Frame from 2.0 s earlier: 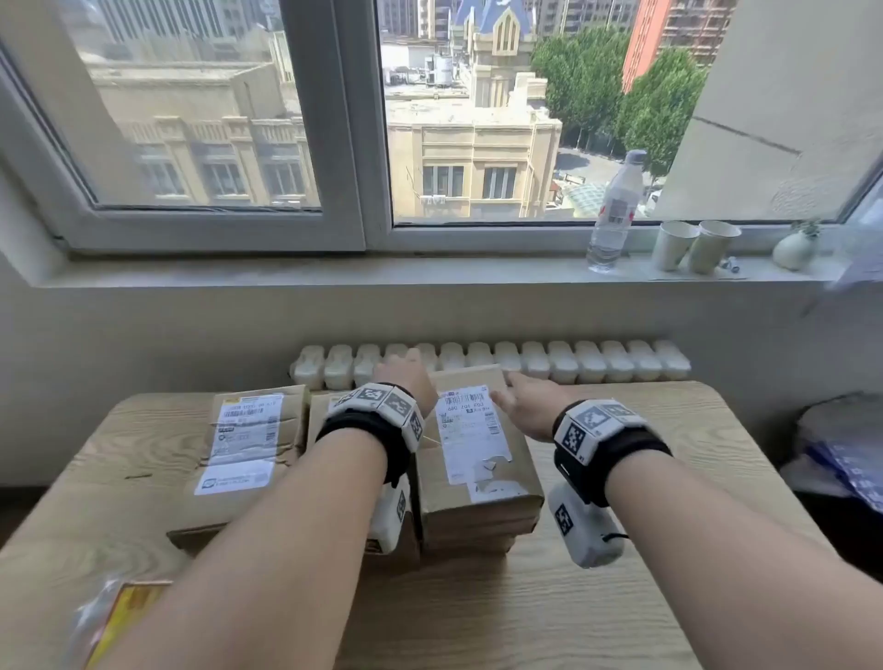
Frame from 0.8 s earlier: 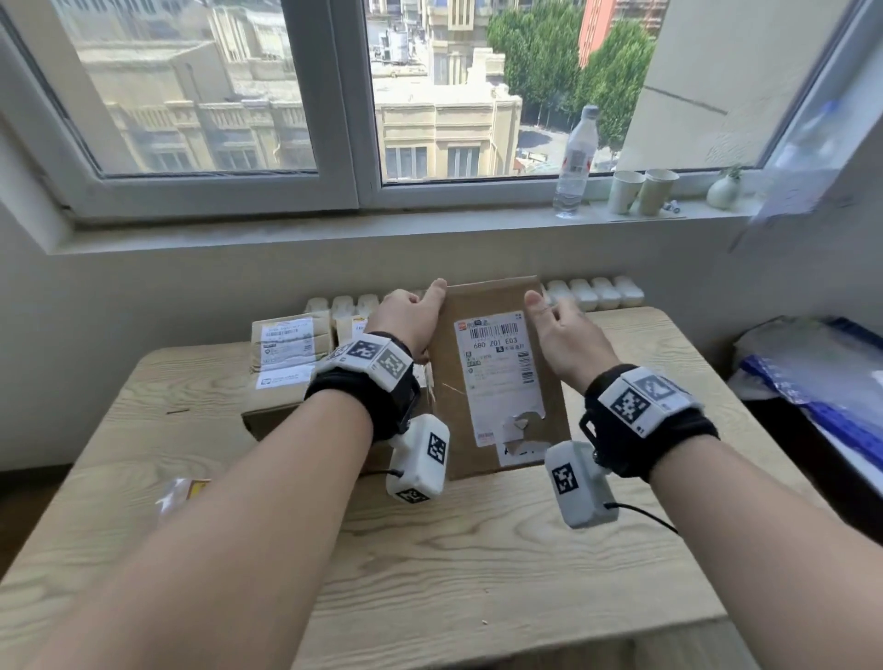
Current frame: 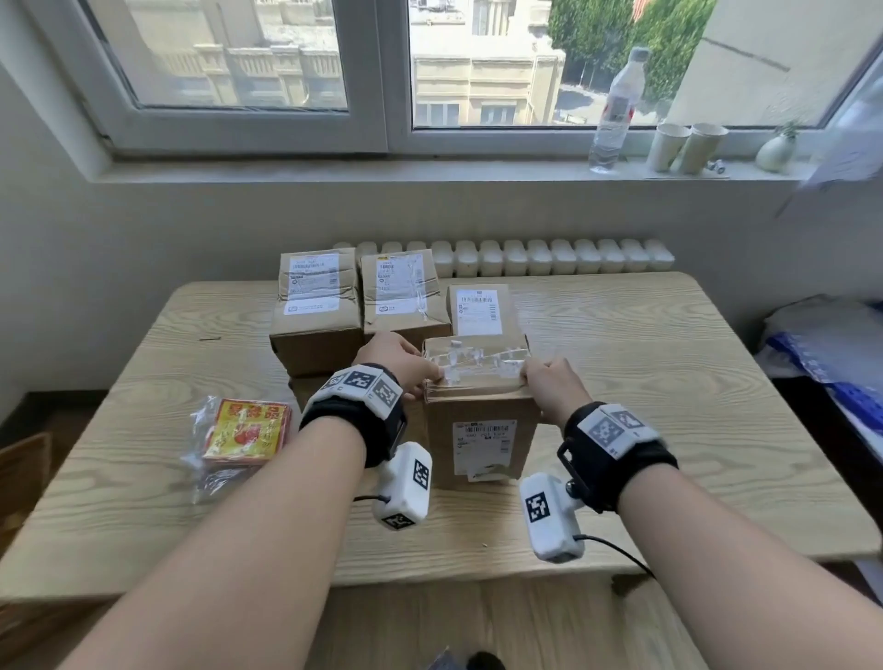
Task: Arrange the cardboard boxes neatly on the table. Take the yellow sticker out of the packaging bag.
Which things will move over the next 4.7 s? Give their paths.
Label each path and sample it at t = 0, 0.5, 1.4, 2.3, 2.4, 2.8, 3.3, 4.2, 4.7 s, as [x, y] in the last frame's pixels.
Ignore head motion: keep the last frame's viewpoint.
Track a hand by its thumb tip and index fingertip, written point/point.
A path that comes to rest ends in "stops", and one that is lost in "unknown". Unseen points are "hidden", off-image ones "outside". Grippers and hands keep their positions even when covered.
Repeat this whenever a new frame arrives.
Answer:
stack of yellow fragile stickers: [247, 431] [247, 431] [247, 431] [240, 436] [236, 439] [226, 419] [213, 422] [166, 425] [142, 473]
clear plastic packaging bag: [235, 442] [235, 442] [235, 442] [248, 448] [245, 452] [262, 436] [262, 435] [237, 412] [312, 456]
left hand: [444, 375]/[427, 362] [436, 386]/[420, 372] [198, 425]/[175, 412] [221, 434]/[235, 403] [232, 429]/[237, 412] [220, 421]/[218, 412] [207, 432]/[216, 414] [199, 422]/[201, 406] [257, 463]/[269, 428]
right hand: [515, 366]/[523, 373] [507, 332]/[517, 313] [280, 447]/[275, 454] [275, 433]/[270, 432] [273, 428]/[269, 427] [290, 447]/[305, 428] [322, 385]/[326, 379] [256, 427]/[257, 421] [340, 457]/[389, 430]

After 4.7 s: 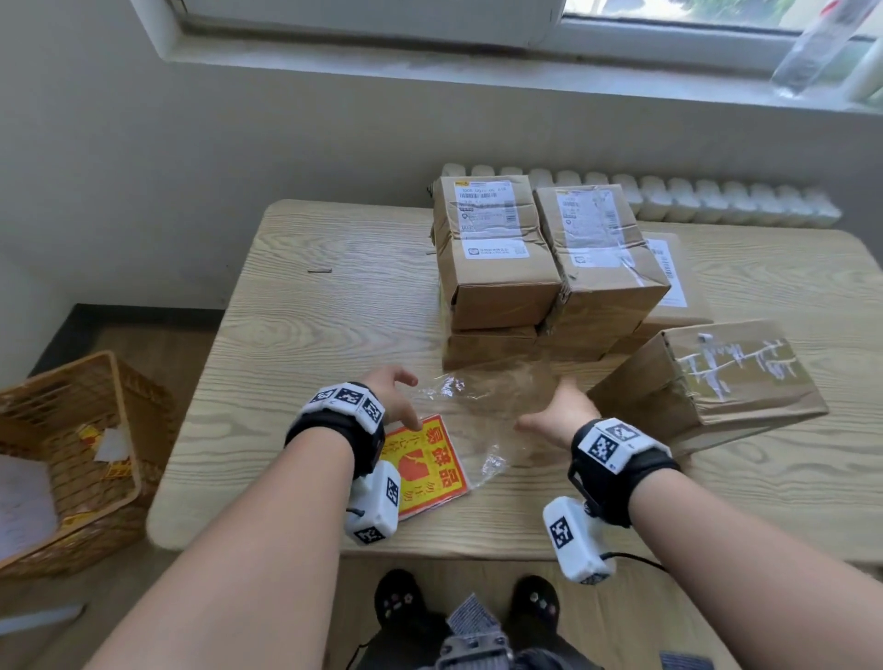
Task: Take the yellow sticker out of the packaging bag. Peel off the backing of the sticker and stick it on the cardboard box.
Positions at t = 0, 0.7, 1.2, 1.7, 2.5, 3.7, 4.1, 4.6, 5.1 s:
clear plastic packaging bag: [476, 421] [468, 442] [460, 444] [449, 417] [453, 407] [454, 417] [464, 426] stops
yellow fragile sticker: hidden hidden hidden [444, 412] [463, 408] [497, 387] [556, 324] [532, 341] [527, 322]
left hand: [420, 427]/[416, 384] [378, 437]/[367, 434] [384, 429]/[366, 428] [333, 413]/[340, 411] [390, 387]/[393, 388] [396, 362]/[399, 370] [493, 335]/[492, 326] [500, 315]/[510, 309] [504, 301]/[511, 295]
right hand: [512, 426]/[554, 398] [471, 468]/[461, 459] [415, 450]/[428, 447] [468, 390]/[472, 405] [485, 383]/[482, 381] [511, 359]/[497, 360] [581, 280]/[555, 279] [549, 262]/[558, 257] [514, 295]/[514, 295]

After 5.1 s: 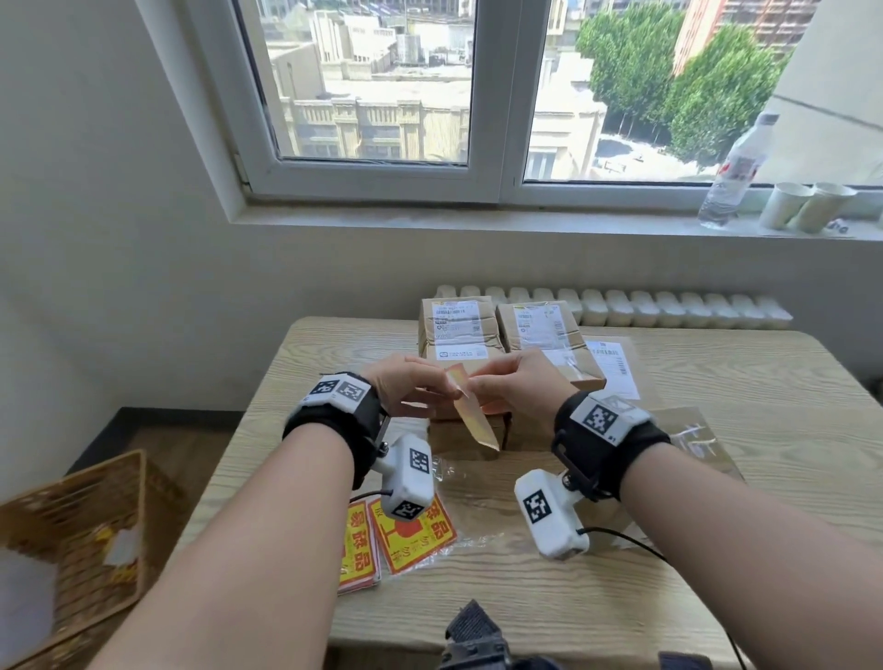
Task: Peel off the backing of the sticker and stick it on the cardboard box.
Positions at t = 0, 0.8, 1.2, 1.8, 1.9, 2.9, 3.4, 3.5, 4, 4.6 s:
yellow fragile sticker: [472, 407] [444, 335] [426, 331] [432, 332] [441, 331] [618, 353] [673, 409] [675, 417] [674, 436] [669, 439]
white sticker backing paper: hidden [414, 334] [367, 352] [389, 435] stops
left hand: [454, 391]/[458, 387] [413, 342]/[406, 339] [336, 365]/[337, 361] [366, 416]/[356, 422] [362, 391]/[360, 392] [575, 359]/[581, 347] [639, 412]/[637, 407] [637, 421]/[642, 422] [638, 445]/[626, 427] [637, 448]/[626, 435]
right hand: [461, 387]/[462, 386] [441, 333]/[435, 345] [452, 315]/[443, 319] [455, 330]/[445, 330] [462, 323]/[454, 323] [662, 352]/[658, 348] [712, 406]/[709, 400] [712, 416]/[706, 409] [705, 435]/[701, 431] [702, 431]/[689, 428]

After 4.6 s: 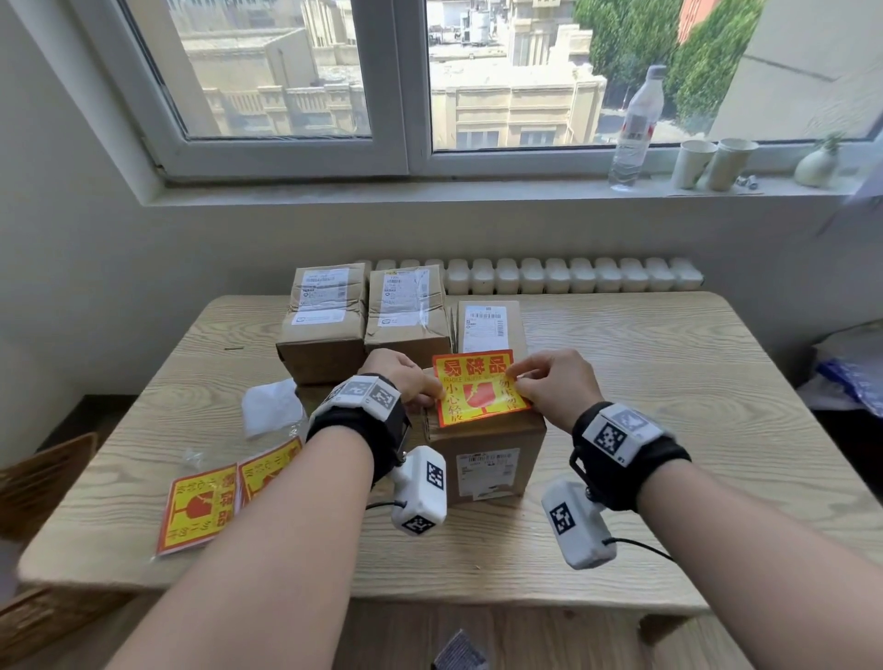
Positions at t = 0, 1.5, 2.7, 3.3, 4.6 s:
taped cardboard box with torn label: [484, 439] [484, 439] [560, 399] [602, 322] [597, 322]
yellow fragile sticker: [479, 387] [480, 396] [561, 344] [607, 285] [604, 283]
left hand: [447, 397]/[431, 383] [452, 427]/[446, 358] [518, 350]/[505, 360] [576, 281]/[573, 284] [505, 334]/[474, 320]
right hand: [516, 379]/[501, 376] [494, 414]/[503, 358] [590, 328]/[606, 356] [642, 278]/[643, 304] [525, 354]/[522, 348]

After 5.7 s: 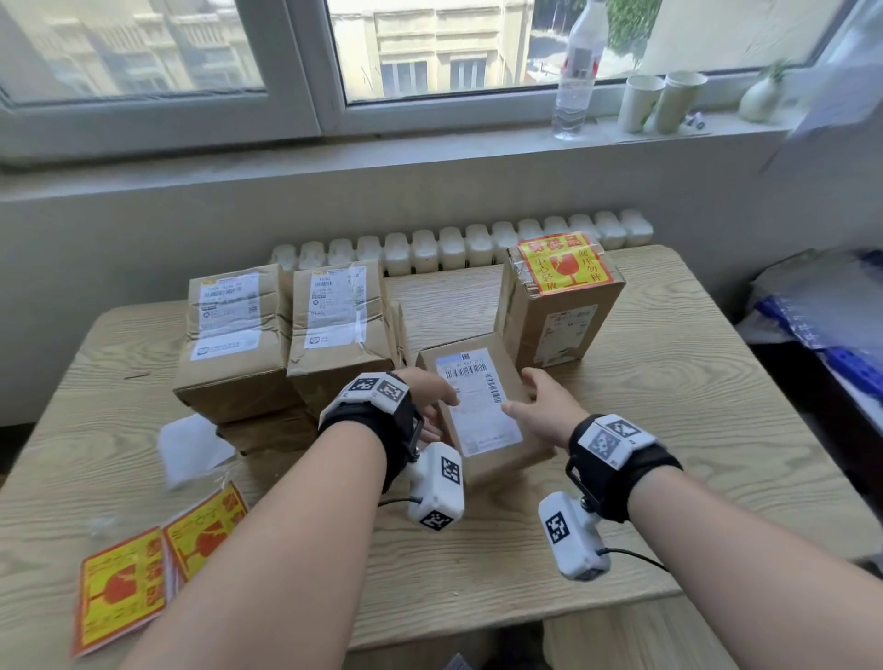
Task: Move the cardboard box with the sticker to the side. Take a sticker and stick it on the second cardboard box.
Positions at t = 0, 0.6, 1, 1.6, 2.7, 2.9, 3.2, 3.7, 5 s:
small cardboard box with white label: [480, 406] [485, 435] [477, 430] [473, 428] [488, 391] stops
clear plastic packaging bag: [186, 518] [186, 518] [186, 518] [186, 518] [186, 518] [186, 518] [209, 528] [239, 523] [292, 519]
yellow fragile sticker: [207, 532] [207, 532] [207, 532] [207, 532] [207, 532] [207, 532] [201, 540] [210, 522] [306, 446]
left hand: [453, 403]/[439, 409] [422, 358]/[432, 422] [427, 398]/[425, 412] [439, 412]/[421, 420] [106, 513]/[95, 515] [105, 525]/[98, 528] [145, 523]/[140, 530] [168, 524]/[158, 527] [230, 452]/[238, 462]
right hand: [502, 405]/[522, 376] [541, 384]/[532, 408] [528, 373]/[515, 399] [521, 408]/[522, 416] [239, 470]/[222, 488] [278, 468]/[253, 477] [242, 516]/[244, 517] [243, 505]/[228, 506] [317, 402]/[318, 403]

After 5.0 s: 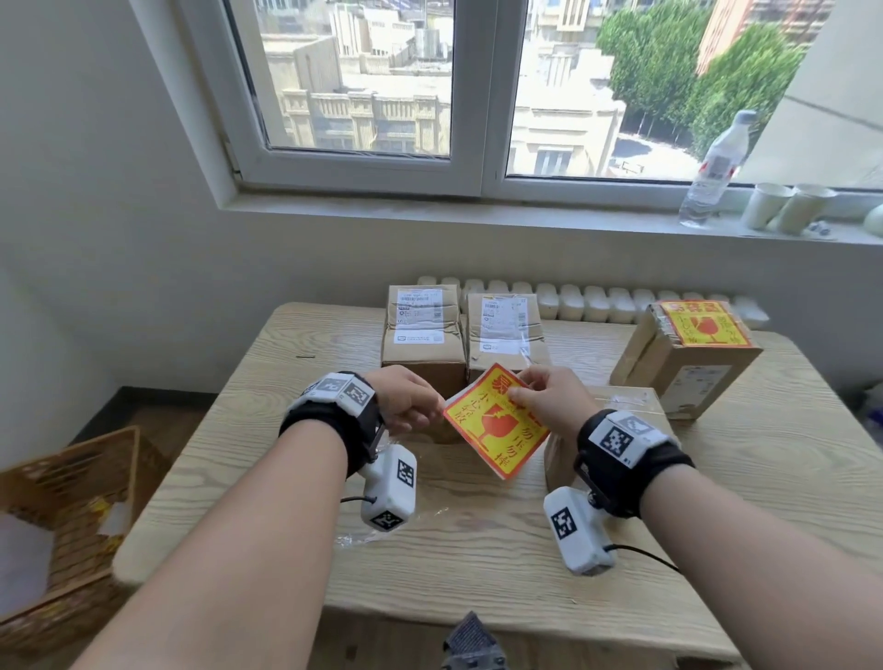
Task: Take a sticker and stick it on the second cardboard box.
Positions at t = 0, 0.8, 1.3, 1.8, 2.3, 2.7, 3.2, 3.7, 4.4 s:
yellow fragile sticker: [498, 420] [506, 384] [505, 363] [494, 326] [421, 321] [389, 312] [415, 306] [463, 276] [555, 298]
white sticker backing paper: hidden [479, 378] [484, 352] [468, 316] [352, 334] [296, 381] [349, 399] stops
left hand: [441, 411]/[446, 420] [476, 356]/[483, 353] [477, 345]/[477, 341] [466, 318]/[465, 324] [311, 322]/[307, 316] [262, 369]/[270, 368] [336, 339]/[344, 337] [441, 228]/[437, 284] [514, 296]/[512, 293]
right hand: [505, 389]/[505, 390] [485, 357]/[489, 364] [510, 329]/[503, 346] [485, 334]/[487, 343] [446, 315]/[441, 318] [405, 309]/[396, 310] [425, 305]/[416, 305] [470, 285]/[470, 287] [572, 301]/[576, 309]

